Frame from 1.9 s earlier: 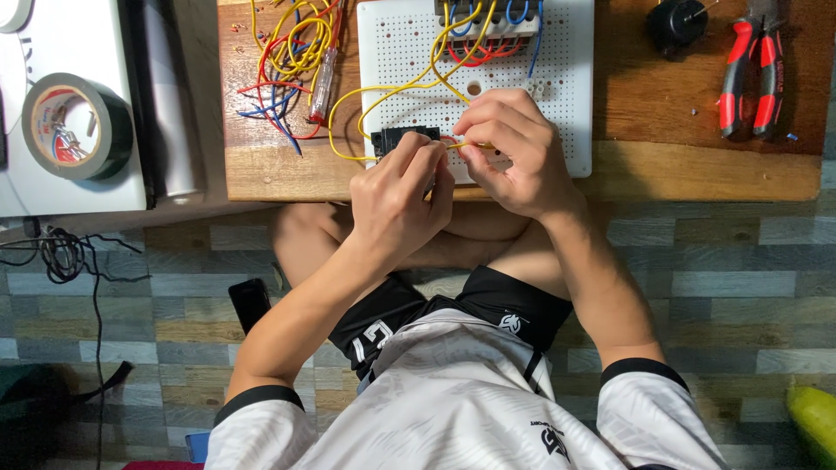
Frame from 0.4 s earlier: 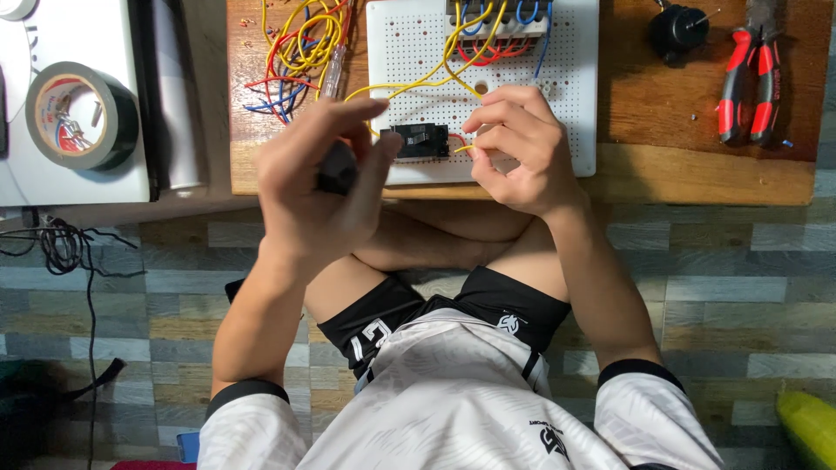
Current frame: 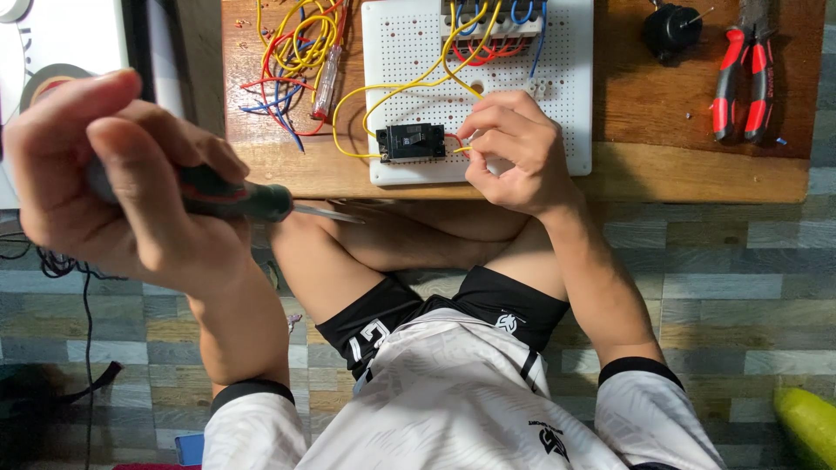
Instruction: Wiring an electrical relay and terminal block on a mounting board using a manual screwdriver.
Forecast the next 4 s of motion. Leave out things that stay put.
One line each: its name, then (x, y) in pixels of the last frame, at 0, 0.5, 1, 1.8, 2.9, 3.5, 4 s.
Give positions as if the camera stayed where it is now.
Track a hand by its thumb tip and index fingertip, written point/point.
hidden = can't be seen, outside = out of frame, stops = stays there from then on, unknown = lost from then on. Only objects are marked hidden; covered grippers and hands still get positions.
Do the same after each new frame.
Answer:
green and black screwdriver: (235, 198) (272, 173) (256, 169) (377, 105) (407, 54) (386, 57) (359, 62)
left hand: (112, 123)/(136, 91) (215, 98)/(226, 84) (129, 87)/(148, 72) outside/(325, 26) (473, 52)/outside (366, 71)/(352, 27) (399, 15)/outside

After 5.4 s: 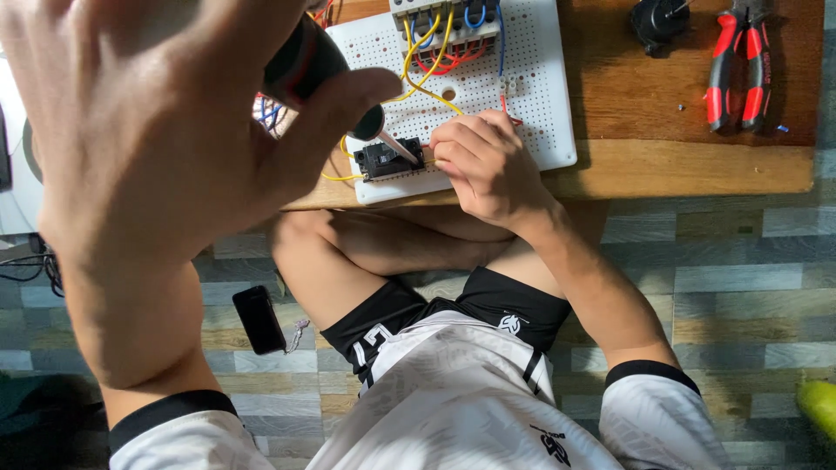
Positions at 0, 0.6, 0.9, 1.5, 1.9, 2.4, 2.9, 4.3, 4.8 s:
green and black screwdriver: (324, 78) (340, 87) (348, 87) (334, 82) (337, 79) (329, 80) (325, 73) (332, 66) (334, 72)
left hand: (385, 75)/(301, 28) (371, 100)/(376, 14) (330, 113)/(378, 5) (402, 72)/(312, 14) (361, 76)/(368, 10) (416, 82)/outside (414, 65)/(308, 32) (372, 58)/outside (354, 77)/(323, 10)

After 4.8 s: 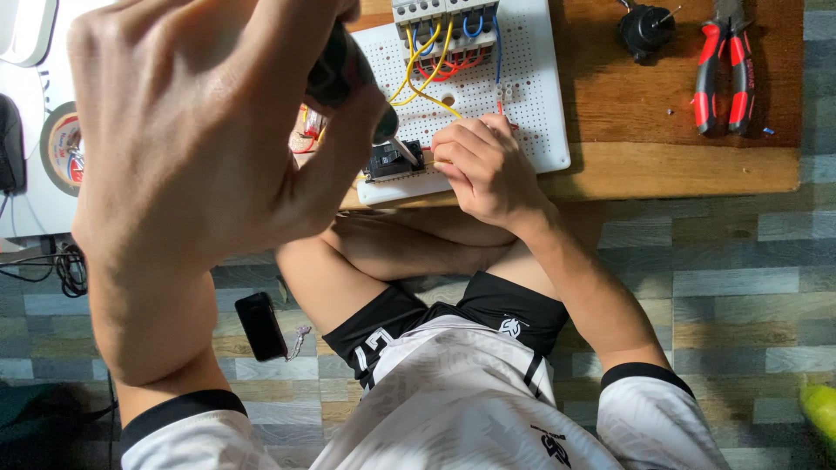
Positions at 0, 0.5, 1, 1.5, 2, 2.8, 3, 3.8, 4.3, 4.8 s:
green and black screwdriver: (345, 73) (344, 74) (363, 95) (350, 91) (351, 122) (358, 99) (350, 103) (362, 101) (352, 89) (358, 92)
left hand: (363, 78)/(336, 18) (367, 78)/(342, 10) (332, 110)/(369, 56) (332, 93)/(341, 44) (346, 133)/(377, 71) (353, 93)/(357, 50) (429, 94)/(344, 9) (429, 98)/(370, 26) (436, 80)/(345, 36) (394, 110)/(350, 48)

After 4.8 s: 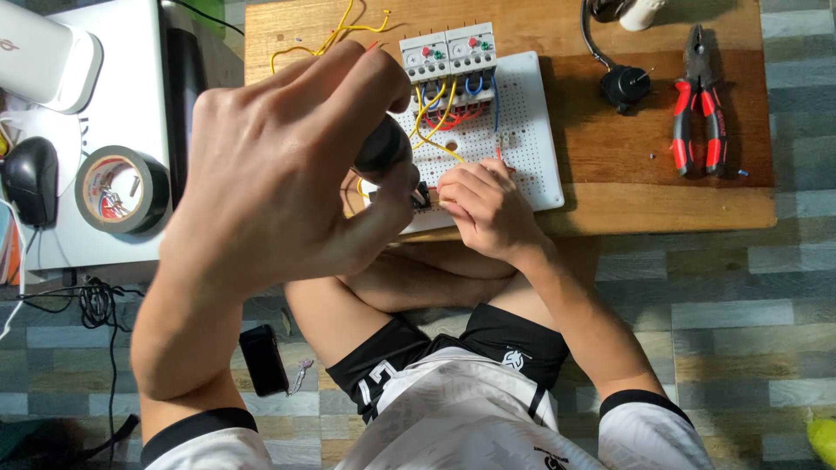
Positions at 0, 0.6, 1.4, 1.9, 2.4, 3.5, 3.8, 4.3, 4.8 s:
green and black screwdriver: (385, 149) (384, 142) (406, 163) (388, 133) (386, 135) (400, 163) (390, 166) (397, 152) (382, 149)
left hand: (415, 163)/(380, 115) (428, 138)/(375, 69) (449, 161)/(401, 89) (452, 126)/(370, 69) (429, 125)/(363, 93) (435, 179)/(393, 112) (401, 176)/(382, 129) (419, 152)/(392, 110) (442, 136)/(368, 86)

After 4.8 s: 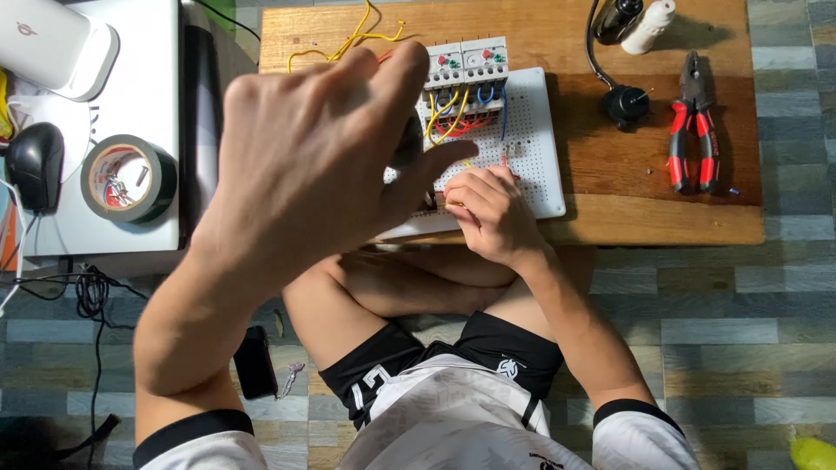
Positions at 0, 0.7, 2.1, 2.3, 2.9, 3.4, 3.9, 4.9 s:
yellow wire lead: (436, 141) (446, 150) (460, 157) (446, 149) (446, 149) (451, 153) stops
left hand: (465, 135)/(398, 84) (437, 173)/(415, 102) (465, 136)/(396, 77) (428, 146)/(411, 108) (453, 167)/(409, 86) (457, 135)/(392, 83) (435, 126)/(396, 69) (435, 137)/(395, 107)

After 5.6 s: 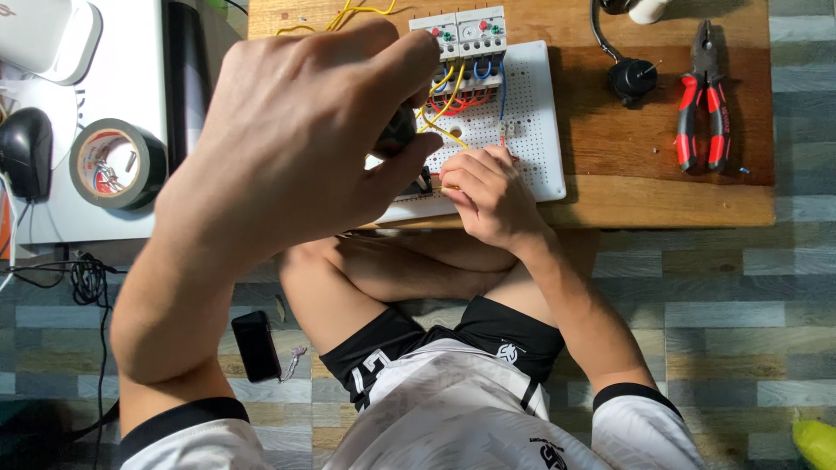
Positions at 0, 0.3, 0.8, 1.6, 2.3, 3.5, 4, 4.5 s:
green and black screwdriver: (397, 133) (379, 135) (389, 147) (330, 131) (316, 187) (431, 148) (407, 110) (391, 122)
left hand: (426, 130)/(399, 84) (404, 144)/(381, 100) (420, 143)/(403, 112) (380, 134)/(303, 118) (322, 189)/(323, 148) (419, 155)/(445, 96) (434, 108)/(390, 102) (380, 129)/(363, 111)

